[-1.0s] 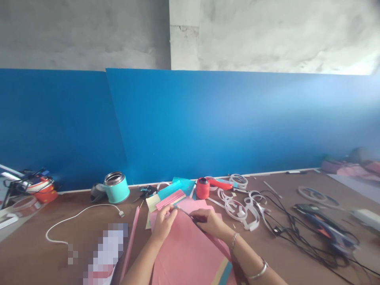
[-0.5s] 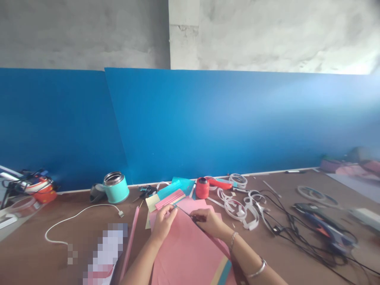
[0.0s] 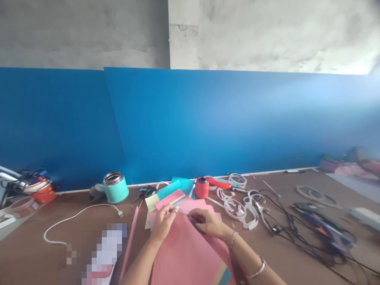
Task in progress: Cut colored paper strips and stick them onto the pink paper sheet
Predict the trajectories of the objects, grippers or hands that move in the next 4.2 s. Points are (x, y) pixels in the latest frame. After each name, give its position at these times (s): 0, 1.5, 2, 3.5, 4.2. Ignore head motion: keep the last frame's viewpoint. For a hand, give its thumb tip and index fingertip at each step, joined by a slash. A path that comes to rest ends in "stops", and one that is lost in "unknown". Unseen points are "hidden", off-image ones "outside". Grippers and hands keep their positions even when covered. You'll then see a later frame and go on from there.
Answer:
black-handled scissors: (191, 217) (207, 200) (202, 200) (195, 205) (197, 201)
stack of pink, yellow and blue paper: (190, 250) (187, 220) (175, 215) (176, 228) (181, 227)
left hand: (176, 209)/(177, 214) (172, 201)/(172, 202) (160, 198)/(161, 198) (163, 224)/(158, 227) unknown
right hand: (194, 224)/(187, 220) (201, 201)/(205, 197) (203, 206)/(202, 201) (199, 209)/(194, 199) (201, 207)/(197, 199)

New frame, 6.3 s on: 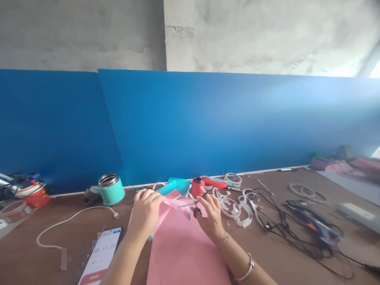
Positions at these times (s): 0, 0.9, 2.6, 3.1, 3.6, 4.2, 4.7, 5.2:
black-handled scissors: (195, 208) (203, 206) (196, 204) (199, 203) (194, 204) stops
stack of pink, yellow and blue paper: (173, 207) (175, 197) (179, 229) (181, 229) (182, 233) (181, 236) stops
left hand: (156, 201)/(168, 201) (159, 192)/(137, 176) (167, 204)/(165, 196) (167, 203)/(167, 200) stops
right hand: (200, 207)/(195, 198) (199, 202)/(201, 200) (192, 207)/(194, 213) (197, 201)/(191, 203) (188, 212)/(187, 212) stops

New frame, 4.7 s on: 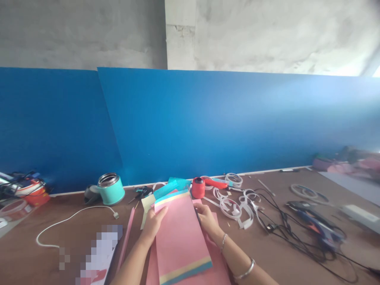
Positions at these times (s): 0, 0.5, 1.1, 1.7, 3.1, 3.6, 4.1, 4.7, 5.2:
black-handled scissors: (195, 206) (195, 206) (195, 206) (195, 206) (206, 220) (206, 213) stops
stack of pink, yellow and blue paper: (181, 237) (181, 237) (181, 237) (180, 236) (174, 203) (180, 200) (147, 217) (170, 222) (172, 213)
left hand: (169, 205)/(168, 199) (168, 205)/(168, 199) (168, 206)/(168, 201) (168, 205)/(168, 198) (162, 187)/(163, 187) (176, 214)/(168, 206) (159, 220)/(163, 211) (169, 240)/(174, 241) (163, 236)/(165, 245)
right hand: (188, 212)/(187, 211) (188, 212)/(187, 211) (189, 213)/(187, 211) (191, 213)/(188, 210) (195, 215)/(198, 213) (189, 214)/(188, 206) (182, 249)/(180, 225) (190, 239)/(185, 238) (192, 233)/(191, 239)

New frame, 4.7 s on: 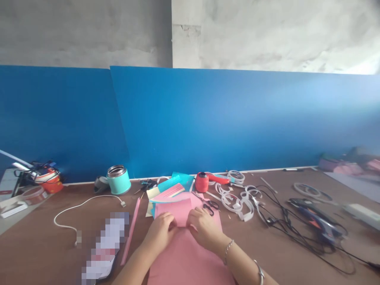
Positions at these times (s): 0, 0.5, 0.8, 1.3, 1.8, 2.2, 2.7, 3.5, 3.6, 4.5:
stack of pink, yellow and blue paper: (173, 212) (176, 204) (176, 206) (176, 206) (176, 206) (176, 206) (176, 204) (179, 207) stops
left hand: (172, 228)/(177, 230) (167, 225)/(168, 232) (166, 226)/(166, 232) (165, 225)/(167, 231) (165, 227)/(164, 232) (165, 221)/(164, 221) (164, 222)/(167, 220) (167, 225)/(167, 231) stops
right hand: (193, 229)/(188, 228) (194, 224)/(193, 228) (194, 221)/(196, 227) (193, 224)/(192, 227) (195, 221)/(195, 228) (195, 218)/(196, 224) (195, 221)/(192, 225) (196, 224)/(197, 230) stops

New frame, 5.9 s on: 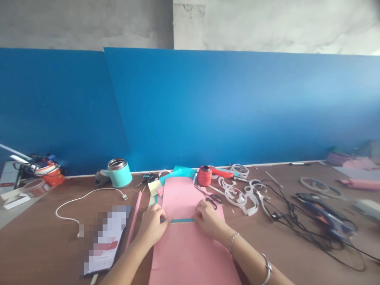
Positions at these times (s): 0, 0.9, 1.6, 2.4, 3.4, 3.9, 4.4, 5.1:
left hand: (168, 217)/(165, 223) (169, 220)/(178, 222) (151, 220)/(161, 229) (174, 223)/(180, 220) (174, 218)/(183, 213) (168, 214)/(177, 213) (167, 218)/(169, 224) (166, 214)/(165, 220)
right hand: (198, 216)/(199, 221) (191, 221)/(181, 224) (212, 222)/(200, 226) (196, 214)/(194, 218) (196, 216)/(189, 215) (197, 211)/(194, 216) (201, 212)/(201, 219) (202, 207)/(202, 214)

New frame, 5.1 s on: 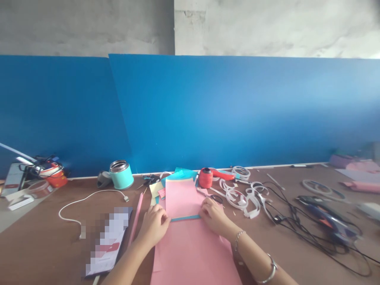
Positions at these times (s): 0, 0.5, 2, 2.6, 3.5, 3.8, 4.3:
stack of pink, yellow and blue paper: (183, 200) (183, 200) (184, 195) (183, 196) (186, 211) stops
left hand: (166, 216)/(166, 222) (165, 217)/(169, 217) (169, 212)/(166, 222) (163, 212)/(169, 206) (180, 234)/(194, 225) (177, 233)/(187, 231) (172, 216)/(172, 201)
right hand: (203, 210)/(203, 216) (204, 212)/(204, 216) (205, 213)/(202, 216) (195, 223)/(188, 216) (209, 212)/(194, 197) (209, 215)/(195, 206) (202, 230)/(199, 235)

